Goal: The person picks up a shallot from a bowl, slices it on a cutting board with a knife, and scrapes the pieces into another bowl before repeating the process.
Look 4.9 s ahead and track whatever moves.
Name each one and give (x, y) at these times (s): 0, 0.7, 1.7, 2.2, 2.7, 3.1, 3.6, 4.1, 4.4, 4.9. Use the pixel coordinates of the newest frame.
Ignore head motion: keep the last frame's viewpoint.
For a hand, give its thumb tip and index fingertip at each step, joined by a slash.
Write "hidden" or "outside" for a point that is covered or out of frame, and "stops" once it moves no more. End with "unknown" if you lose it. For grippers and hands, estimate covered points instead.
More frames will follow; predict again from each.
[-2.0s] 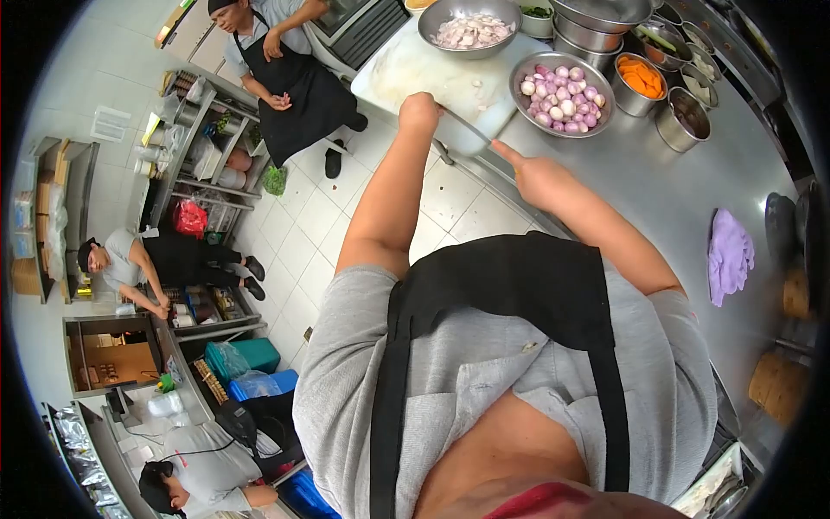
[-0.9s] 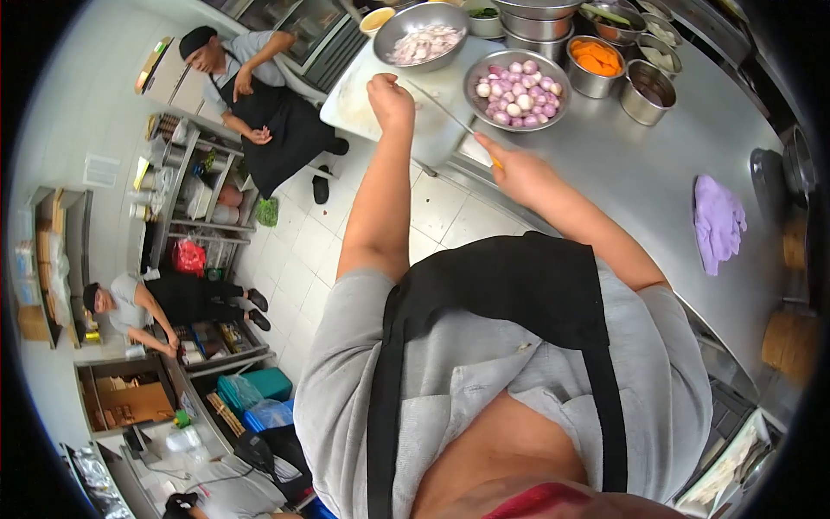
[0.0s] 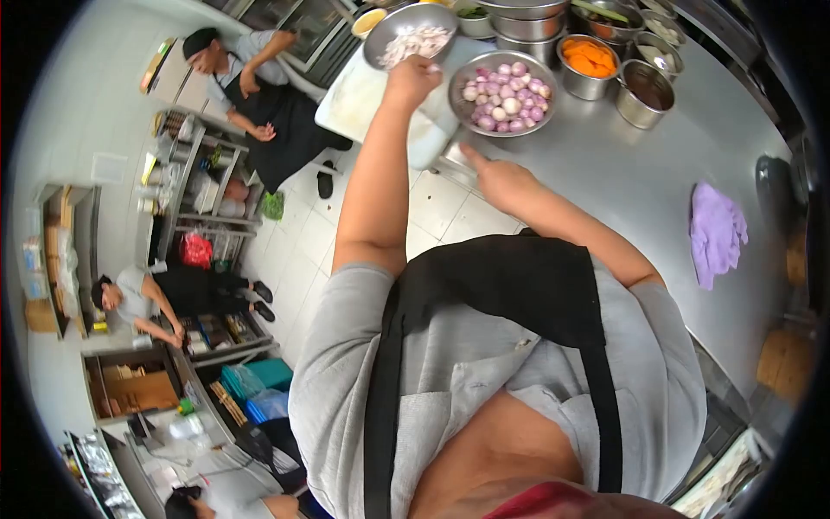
chef's knife with yellow handle: (451, 138) (432, 151) (428, 147) (423, 147) (420, 145) (415, 144) (422, 147) stops
peeled shallot: (433, 69) (399, 129) (397, 132) (401, 130) (402, 127) hidden hidden hidden hidden (401, 131)
left hand: (442, 74)/(428, 64) (399, 131)/(392, 126) (399, 133)/(395, 122) (403, 134)/(396, 126) stops
right hand: (488, 175)/(465, 143) (463, 177)/(442, 147) (460, 171)/(438, 141) (455, 171)/(433, 143) (450, 167)/(426, 139) (446, 167)/(422, 137) (453, 168)/(428, 140) (455, 166)/(428, 136) (457, 174)/(431, 146) (458, 166)/(431, 136)

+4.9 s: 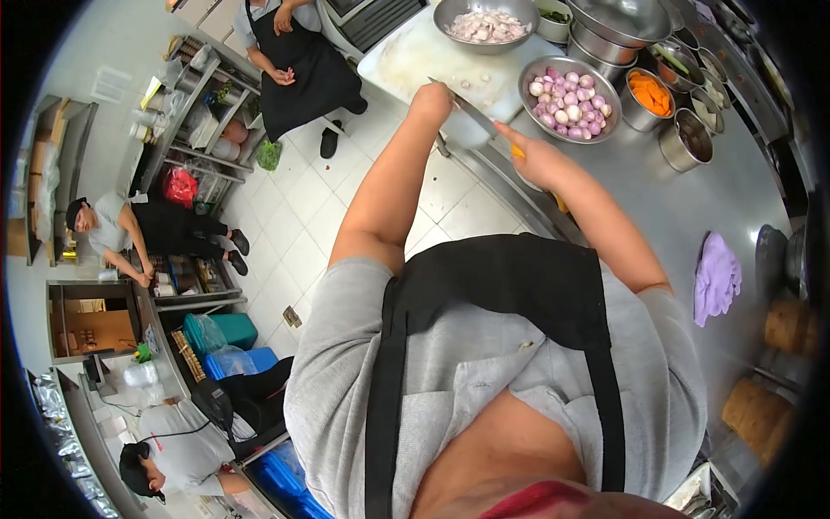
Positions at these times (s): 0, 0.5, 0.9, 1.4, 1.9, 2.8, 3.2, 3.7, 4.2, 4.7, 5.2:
right hand: (518, 154)/(498, 118) (516, 164)/(503, 125) (512, 160)/(495, 124) (517, 165)/(493, 127) (515, 159)/(490, 122) (510, 162)/(492, 122) (510, 165)/(492, 125) (502, 154)/(483, 118) (505, 155)/(484, 120) (519, 174)/(506, 134) (518, 176)/(501, 135)

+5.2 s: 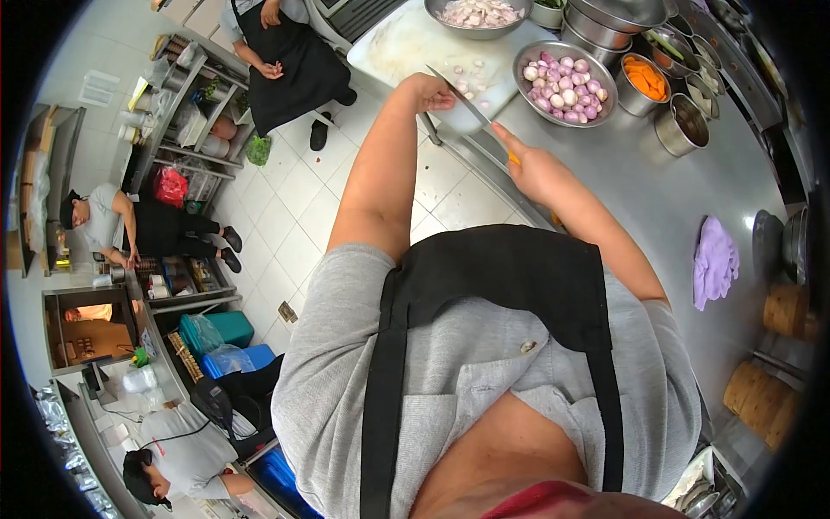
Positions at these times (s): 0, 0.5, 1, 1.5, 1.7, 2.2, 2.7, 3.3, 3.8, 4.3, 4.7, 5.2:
chef's knife with yellow handle: (488, 125) (482, 118) (492, 115) (501, 109) (506, 114) (526, 141) (467, 126) (466, 115) (544, 40) (576, 73) (577, 87) (622, 118)
bunch of shallot slices: (471, 87) (471, 87) (471, 87) (471, 87) (471, 87) (471, 87) (453, 75) (446, 64) outside hidden hidden hidden
left hand: (449, 88)/(452, 92) (449, 88)/(450, 90) (448, 83)/(450, 86) (480, 100)/(500, 87) (481, 91)/(490, 87) (465, 61)/(454, 53) (477, 62)/(459, 49) (448, 54)/(440, 46) outside outside outside (534, 71)/(544, 62)
right hand: (515, 160)/(497, 119) (510, 147)/(488, 109) (518, 148)/(498, 109) (533, 149)/(514, 115) (538, 154)/(521, 118) (541, 173)/(542, 145) (474, 143)/(481, 121) (476, 132)/(475, 107) (557, 62)/(554, 33) (586, 105)/(583, 68) (587, 120)/(587, 87) (628, 153)/(630, 124)

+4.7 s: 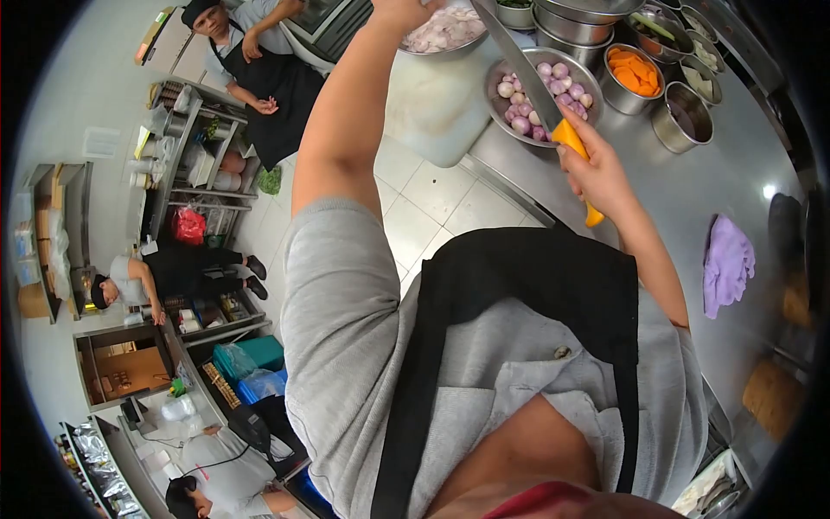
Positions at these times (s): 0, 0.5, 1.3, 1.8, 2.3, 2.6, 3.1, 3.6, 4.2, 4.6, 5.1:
chef's knife with yellow handle: (547, 109) (603, 135) (593, 151) (593, 153) (576, 159) (518, 168) (491, 174) (468, 165) (466, 153) (459, 155) (459, 153)
peeled shallot: hidden hidden hidden (529, 74) (466, 64) (426, 90) (407, 99) (396, 98) (418, 116) stops
left hand: outside (508, 87)/(518, 74) (515, 73)/(527, 63) (515, 79)/(527, 75) (471, 65)/(463, 52) (431, 99)/(428, 86) (409, 93)/(405, 89) (399, 80)/(398, 87) (420, 111)/(417, 107) stops
right hand: (561, 147)/(559, 105) (612, 178)/(614, 139) (604, 191)/(606, 152) (603, 195)/(604, 156) (585, 205)/(588, 161) (536, 209)/(532, 166) (508, 210)/(504, 172) (485, 189)/(478, 158) (489, 183)/(476, 146) (490, 191)/(472, 154) (491, 188)/(469, 152)

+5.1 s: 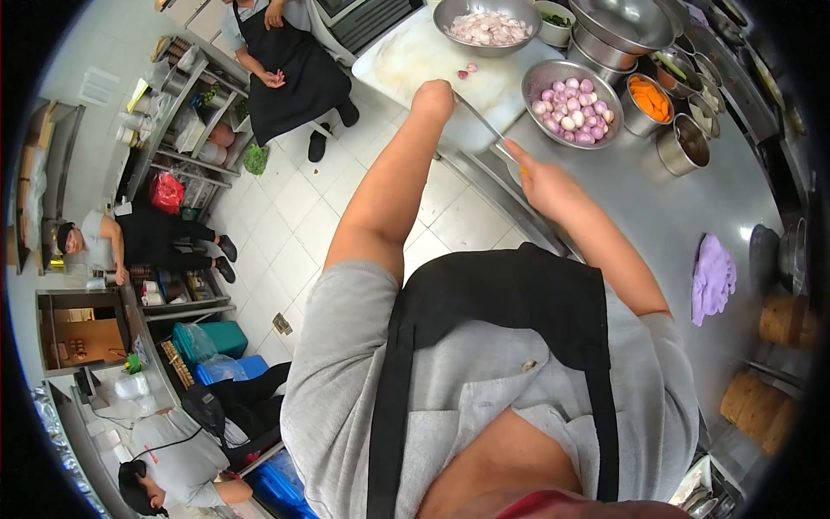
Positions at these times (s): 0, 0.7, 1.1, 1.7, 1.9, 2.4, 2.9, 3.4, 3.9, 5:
chef's knife with yellow handle: (499, 136) (501, 137) (500, 135) (502, 137) (501, 138) (510, 131) (519, 152) (508, 132) (511, 133) (500, 132)
peeled shallot: (462, 74) (462, 74) (462, 74) (462, 74) (462, 74) (462, 74) (445, 69) (449, 94) stops
left hand: (450, 95)/(446, 94) (448, 96)/(442, 95) (448, 98)/(443, 97) (448, 98)/(439, 97) (449, 96)/(437, 97) (445, 86)/(443, 88) (443, 64)/(439, 64) (442, 94)/(436, 91) (458, 100)/(448, 91) (456, 98)/(446, 93)
right hand: (525, 173)/(508, 136) (531, 174)/(512, 139) (530, 168)/(512, 131) (534, 172)/(514, 135) (534, 172)/(514, 136) (535, 170)/(519, 131) (546, 187)/(535, 148) (532, 165)/(519, 128) (536, 165)/(521, 128) (532, 164)/(510, 130)

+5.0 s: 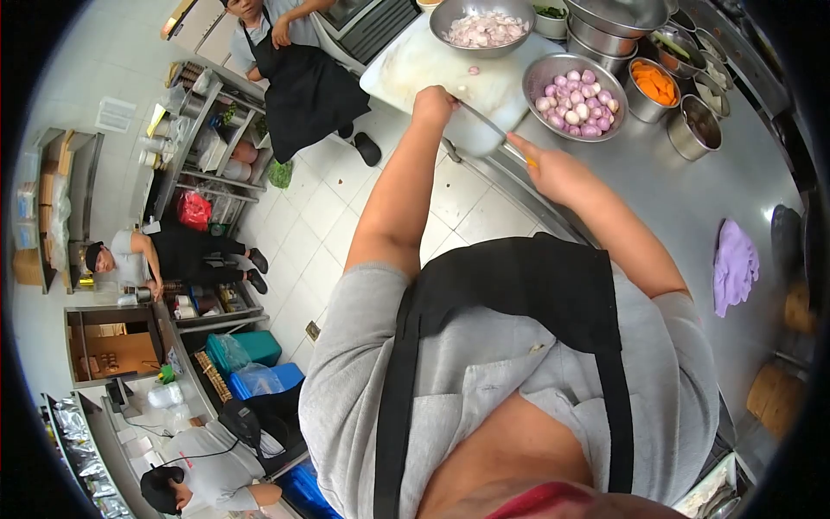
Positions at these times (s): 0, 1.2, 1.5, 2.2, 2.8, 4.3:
chef's knife with yellow handle: (502, 134) (500, 132) (498, 131) (499, 135) (499, 136) (539, 134)
left hand: (461, 103)/(451, 99) (454, 100)/(447, 98) (454, 108)/(446, 105) (455, 102)/(447, 102) (455, 103)/(449, 102) (469, 69)/(460, 68)
right hand: (536, 163)/(512, 131) (533, 162)/(510, 131) (528, 164)/(504, 130) (531, 166)/(506, 132) (530, 166)/(507, 130) (558, 177)/(551, 138)

